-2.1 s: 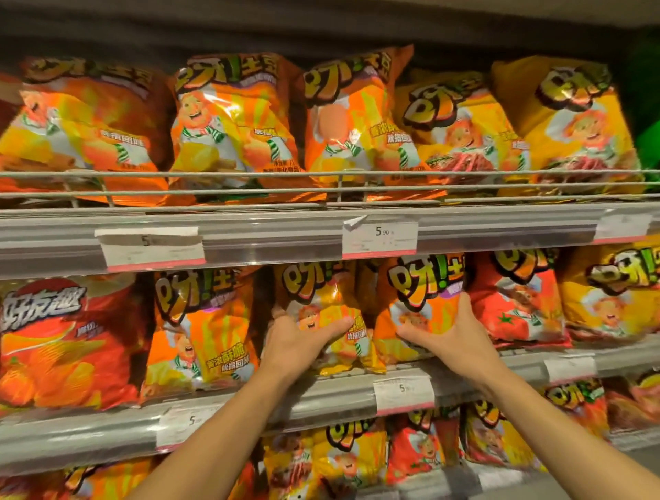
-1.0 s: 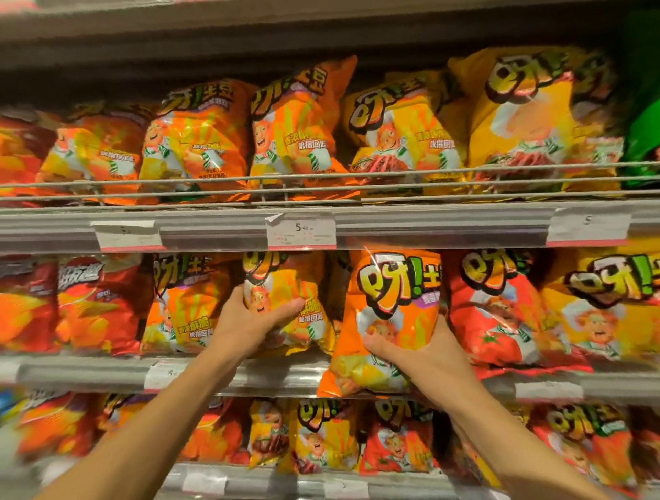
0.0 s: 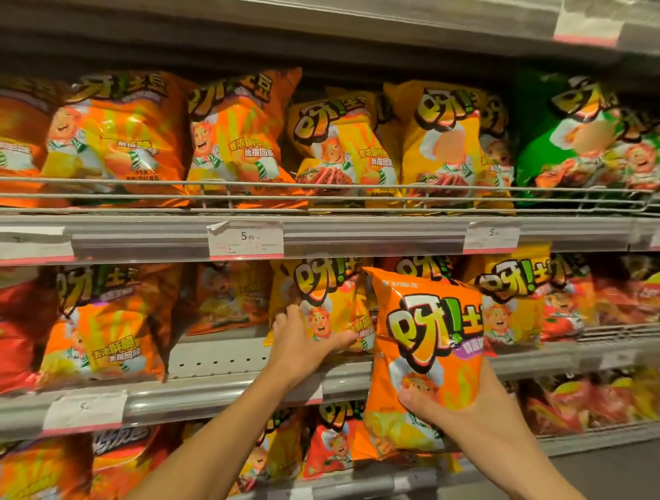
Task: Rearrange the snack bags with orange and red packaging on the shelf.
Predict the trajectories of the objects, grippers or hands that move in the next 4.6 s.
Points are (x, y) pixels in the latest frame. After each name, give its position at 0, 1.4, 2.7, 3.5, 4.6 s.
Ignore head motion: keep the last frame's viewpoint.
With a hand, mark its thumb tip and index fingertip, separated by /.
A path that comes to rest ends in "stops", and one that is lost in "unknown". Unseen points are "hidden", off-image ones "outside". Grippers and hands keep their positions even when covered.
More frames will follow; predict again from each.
orange potato stick bag: (425, 361) (225, 317) (252, 315) stops
yellow potato stick bag: (320, 304) (338, 307) stops
red tomato potato stick bag: (425, 270) (425, 270) (436, 309) (435, 311) (519, 292)
yellow potato stick bag: (508, 297) (508, 297) (508, 293) (507, 292) (659, 349)
left hand: (354, 334)/(310, 315) (213, 433)/(194, 380) (484, 312)/(394, 299) (475, 315)/(397, 303) (554, 310)/(495, 298)
right hand: (401, 400)/(430, 338) (190, 332)/(255, 318) (513, 316)/(535, 295) (494, 299)/(522, 280) (640, 362)/(634, 351)

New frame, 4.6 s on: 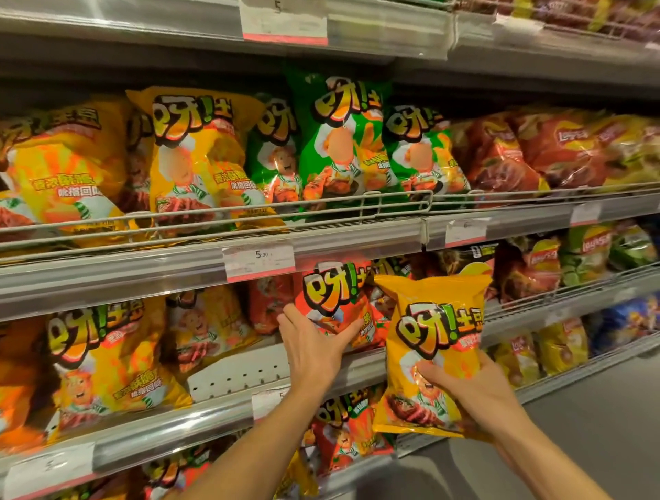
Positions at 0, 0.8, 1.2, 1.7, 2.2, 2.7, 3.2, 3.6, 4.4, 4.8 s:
yellow potato stick bag: (431, 354) (410, 389) (247, 402) (210, 333) (217, 337) (220, 328) stops
red tomato potato stick bag: (177, 476) (177, 476) (177, 476) (177, 476) (177, 476) (177, 476) (177, 476) (177, 478) (194, 472) (261, 451)
yellow potato stick bag: (294, 469) (294, 469) (294, 469) (294, 469) (294, 469) (294, 469) (294, 469) (271, 448) (291, 451) (367, 491)
left hand: (362, 320)/(310, 314) (338, 338)/(284, 317) (173, 455)/(169, 426) (170, 498)/(156, 427) (180, 466)/(162, 413) outside/(210, 485) outside/(162, 492) (199, 487)/(166, 487) (211, 489)/(196, 468) (273, 470)/(250, 445)
right hand: (415, 371)/(433, 351) (396, 418)/(417, 375) (232, 422)/(271, 375) (199, 326)/(243, 316) (203, 346)/(254, 320) (253, 420)/(273, 382) (285, 483)/(307, 456) (249, 485)/(279, 441) (256, 489)/(289, 450) outside/(365, 486)

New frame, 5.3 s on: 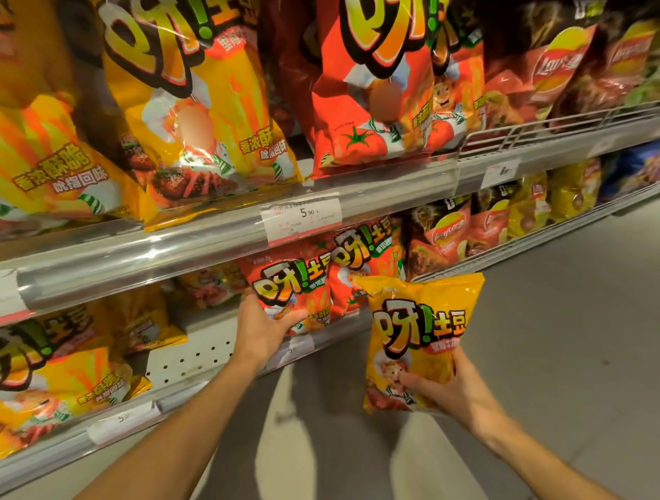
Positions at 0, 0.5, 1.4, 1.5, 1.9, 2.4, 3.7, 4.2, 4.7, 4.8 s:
red tomato potato stick bag: (291, 291) (305, 291) stops
yellow potato stick bag: (416, 342) (335, 358) (167, 330) (168, 331) (179, 328) stops
left hand: (310, 312)/(299, 285) (244, 354)/(225, 331) (168, 430)/(151, 381) (168, 428)/(151, 382) (142, 421)/(144, 389) outside outside outside outside outside
right hand: (399, 383)/(412, 336) (320, 409)/(346, 341) (152, 353)/(183, 328) (151, 353)/(181, 325) (174, 360)/(200, 325) outside outside outside outside outside

